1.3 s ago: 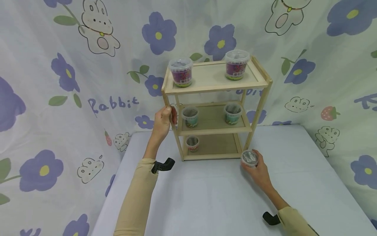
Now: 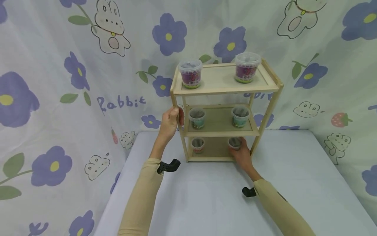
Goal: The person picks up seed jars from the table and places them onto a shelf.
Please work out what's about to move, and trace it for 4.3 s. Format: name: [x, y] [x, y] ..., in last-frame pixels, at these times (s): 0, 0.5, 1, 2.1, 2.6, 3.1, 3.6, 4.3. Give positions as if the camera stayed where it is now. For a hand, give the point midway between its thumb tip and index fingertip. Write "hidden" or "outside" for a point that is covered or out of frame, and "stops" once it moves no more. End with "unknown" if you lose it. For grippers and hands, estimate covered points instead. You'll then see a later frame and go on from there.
right hand: [229, 142] [229, 141] [229, 142] [230, 143] [231, 144] [232, 148] [233, 153] [237, 159]

